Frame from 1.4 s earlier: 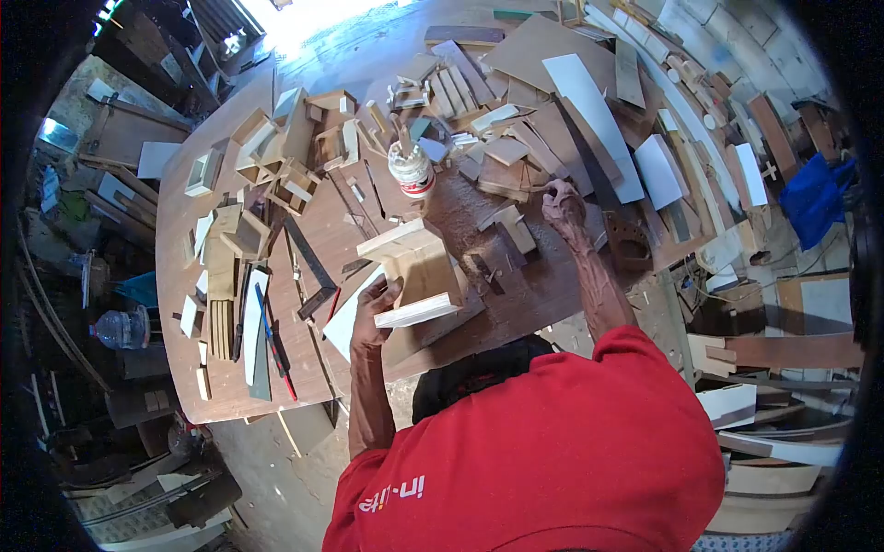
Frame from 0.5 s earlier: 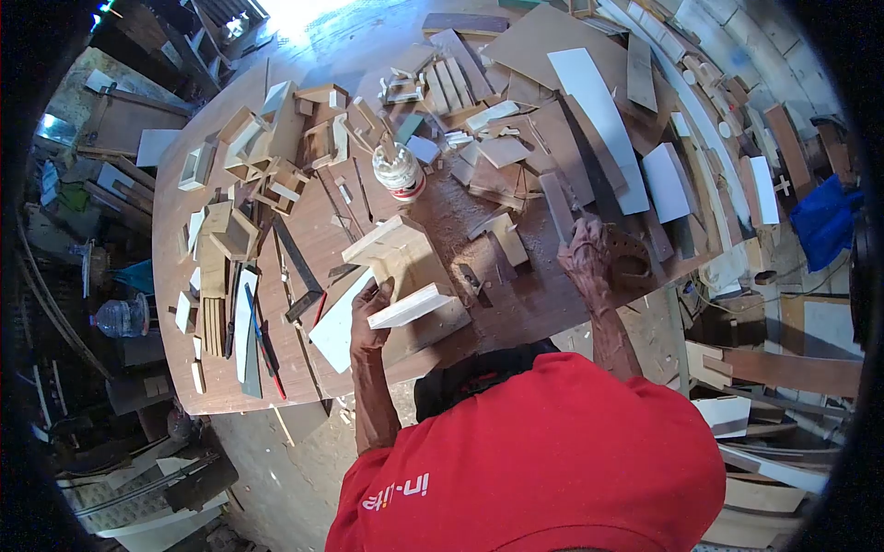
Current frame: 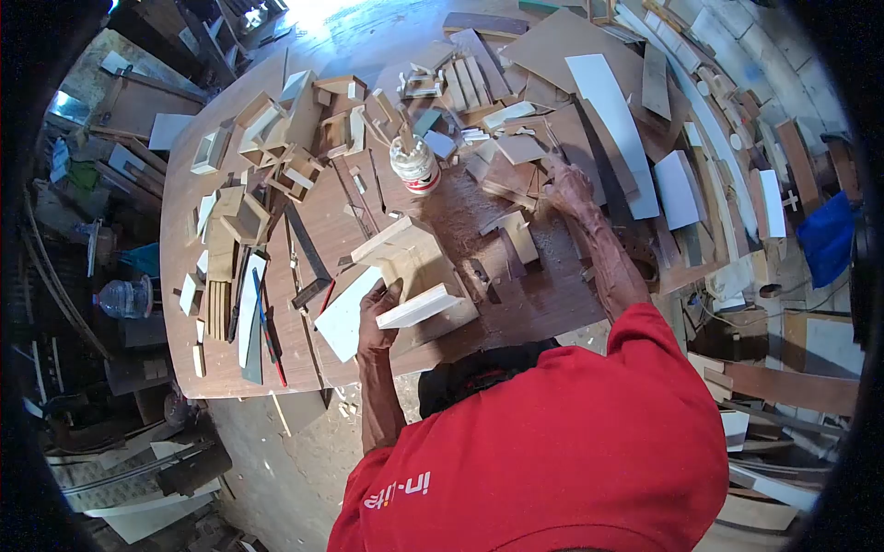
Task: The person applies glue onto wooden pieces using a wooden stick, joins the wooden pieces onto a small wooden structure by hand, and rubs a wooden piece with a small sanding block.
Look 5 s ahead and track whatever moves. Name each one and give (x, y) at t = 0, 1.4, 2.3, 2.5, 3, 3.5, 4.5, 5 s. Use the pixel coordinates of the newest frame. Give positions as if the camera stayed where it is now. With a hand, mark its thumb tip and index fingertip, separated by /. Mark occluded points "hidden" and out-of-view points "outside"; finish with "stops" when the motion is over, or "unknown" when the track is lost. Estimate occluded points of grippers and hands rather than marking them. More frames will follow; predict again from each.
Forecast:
small U-shaped wooden structure: (409, 272) (422, 258) (421, 267) (423, 266) (420, 268) (418, 267) (395, 241) (366, 203)
thin brown rectangular plywood panel: (521, 149) (456, 234) (453, 251) (457, 251) (494, 212) (479, 214) (485, 251) (432, 309)
left hand: (395, 284)/(399, 274) (407, 270)/(412, 262) (407, 277)/(411, 266) (409, 277)/(414, 268) (405, 277)/(411, 269) (404, 276)/(410, 266) (385, 258)/(390, 246) (365, 229)/(365, 219)
right hand: (552, 186)/(552, 157) (477, 278)/(475, 260) (464, 266)/(464, 252) (464, 261)/(466, 249) (498, 230)/(495, 220) (494, 241)/(492, 220) (500, 237)/(476, 248) (420, 293)/(417, 301)

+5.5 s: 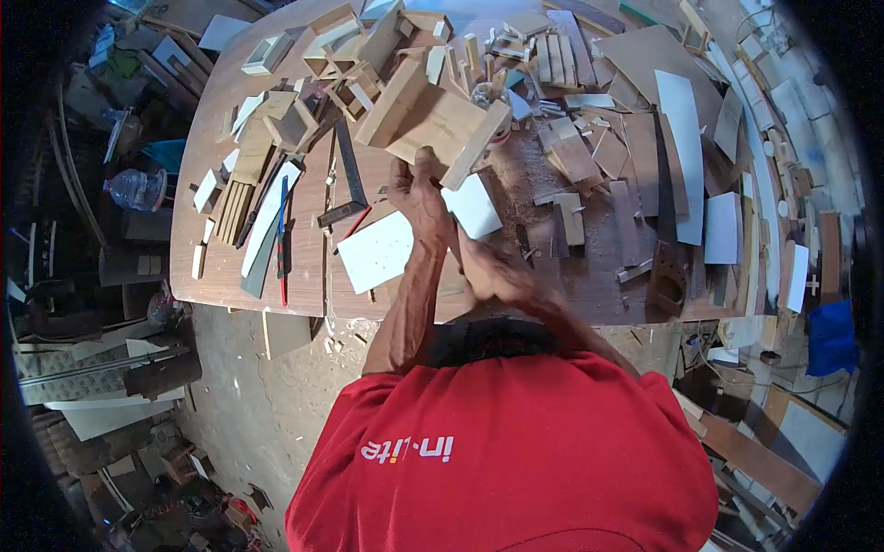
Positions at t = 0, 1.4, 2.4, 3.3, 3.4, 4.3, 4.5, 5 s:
small U-shaped wooden structure: (432, 121) (484, 196) (483, 201) (482, 200) (481, 200) (472, 206) (477, 207) (482, 207)
thin brown rectangular plywood panel: (475, 262) (526, 184) (525, 187) (525, 188) (524, 187) (557, 190) stops
left hand: (423, 150)/(423, 143) (463, 207)/(464, 203) (462, 210)/(465, 206) (462, 210)/(465, 208) (460, 210)/(463, 209) (454, 218)/(456, 207) (461, 214)/(462, 208) (465, 216)/(468, 211)
right hand: (480, 244)/(474, 250) (537, 193)/(531, 195) (543, 189)/(531, 202) (538, 195)/(529, 199) (544, 191)/(532, 199) (576, 191)/(564, 183) (576, 197)/(565, 184) (576, 190)/(551, 189)

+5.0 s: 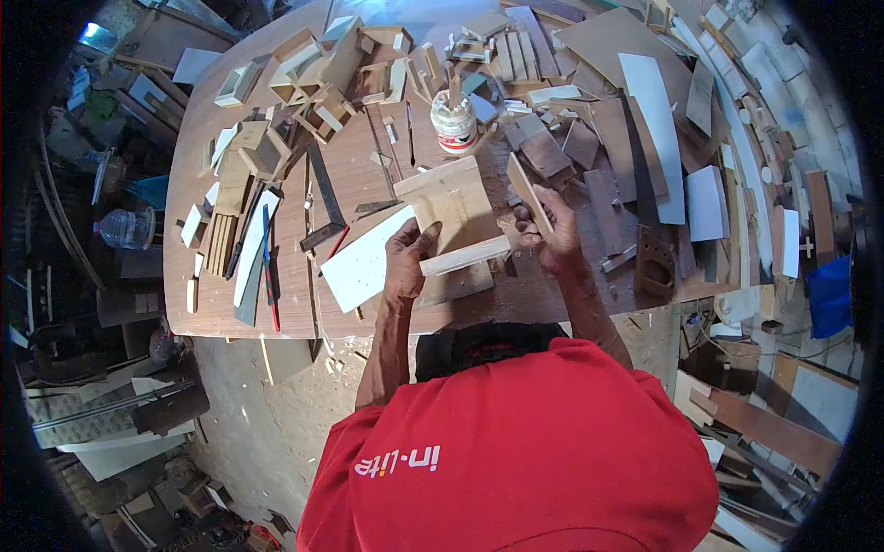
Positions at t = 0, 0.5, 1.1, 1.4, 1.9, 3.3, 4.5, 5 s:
thin brown rectangular plywood panel: (529, 193) (501, 205) (498, 204) (500, 203) (508, 193) (495, 203) (582, 217) (582, 217)
right hand: (543, 186)/(518, 188) (512, 201)/(501, 205) (504, 205)/(496, 205) (503, 205)/(496, 200) (508, 200)/(509, 189) (505, 201)/(508, 185) (578, 149)/(603, 152) (573, 147)/(597, 133)

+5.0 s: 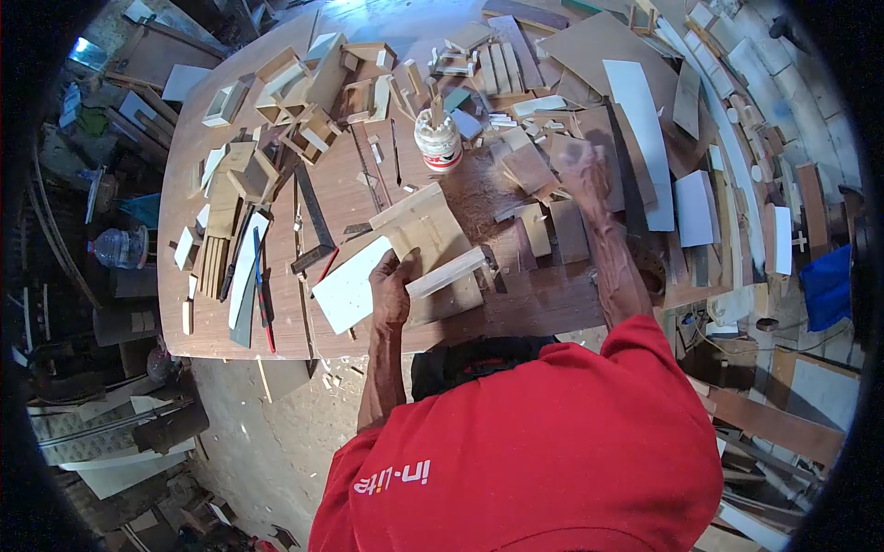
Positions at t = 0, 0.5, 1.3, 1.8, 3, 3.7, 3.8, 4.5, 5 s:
small U-shaped wooden structure: (427, 239) (422, 241) (404, 233) (355, 230) (328, 185) stops
left hand: (410, 257)/(412, 246) (406, 259)/(409, 247) (387, 250)/(391, 237) (337, 251)/(344, 242) (315, 198)/(321, 191) (302, 193)/(311, 197) (304, 197)/(310, 198) (320, 226)/(314, 220) (319, 223)/(315, 213)
right hand: (558, 161)/(582, 144) (563, 172)/(580, 148) (439, 229)/(433, 226) (388, 228)/(388, 226) (368, 199)/(367, 201) (381, 200)/(381, 200) (377, 199)/(379, 199) (371, 208)/(374, 202) (369, 206)/(370, 199)

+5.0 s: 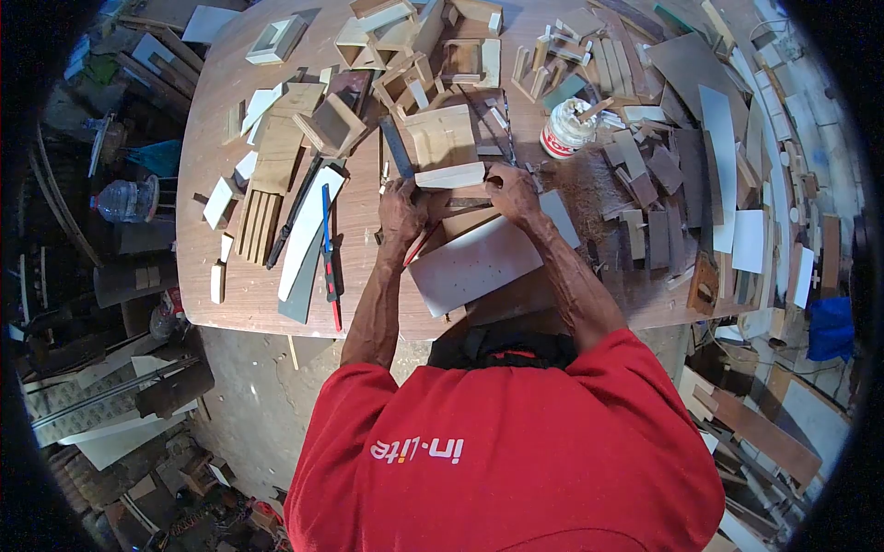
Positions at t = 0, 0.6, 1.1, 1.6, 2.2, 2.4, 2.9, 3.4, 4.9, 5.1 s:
small tan panel with one white face: (628, 153) (628, 153) (628, 153) (628, 153) (628, 153) (628, 153) (628, 153) (628, 149) (514, 210) (437, 193)
dark metal try square: (399, 155) (399, 155) (399, 155) (407, 165) (417, 178) (422, 186) (412, 186) stops
left hand: (424, 192)/(419, 179) (425, 194)/(422, 183) (422, 194)/(418, 175) (421, 203)/(404, 170) (429, 214)/(399, 191) (441, 233)/(416, 211) (531, 256)/(532, 238) (573, 269)/(566, 256) (512, 216)/(505, 206) (425, 198)/(430, 190)
right hand: (489, 183)/(489, 175) (489, 183)/(490, 174) (489, 183)/(490, 177) (502, 182)/(500, 170) (643, 215)/(645, 217) (680, 222)/(680, 224) (672, 197)/(673, 194) (638, 165)/(646, 147) (557, 237)/(545, 227) (530, 239)/(519, 242)

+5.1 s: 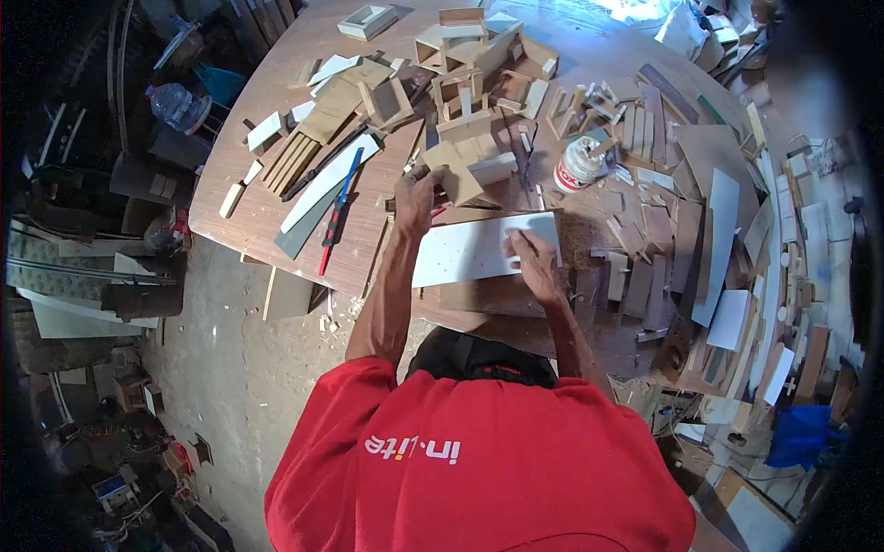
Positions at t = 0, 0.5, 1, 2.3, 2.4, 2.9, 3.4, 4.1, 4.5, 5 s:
small tan panel with one white face: (452, 172) (436, 156) (437, 156) (526, 210) (547, 218) (641, 232) stops
small wooden sanding block: (616, 280) (616, 280) (616, 280) (616, 280) (616, 280) (616, 280) (616, 280) (611, 293) (610, 297) (611, 287)
left hand: (441, 170)/(446, 168) (425, 154)/(429, 151) (426, 153)/(432, 151) (523, 201)/(527, 197) (542, 211)/(542, 205) (553, 239)/(556, 222) (567, 249)/(566, 238) (593, 308)/(599, 283) (606, 299)/(604, 280) (612, 295)/(604, 300)
right hand: (516, 233)/(507, 238) (510, 252)/(504, 249) (511, 251)/(507, 247) (540, 227)/(527, 227) (554, 236)/(550, 229) (643, 240)/(644, 242) (634, 272)/(640, 252) (616, 300)/(619, 265) (599, 318)/(625, 279) (594, 320)/(625, 281)

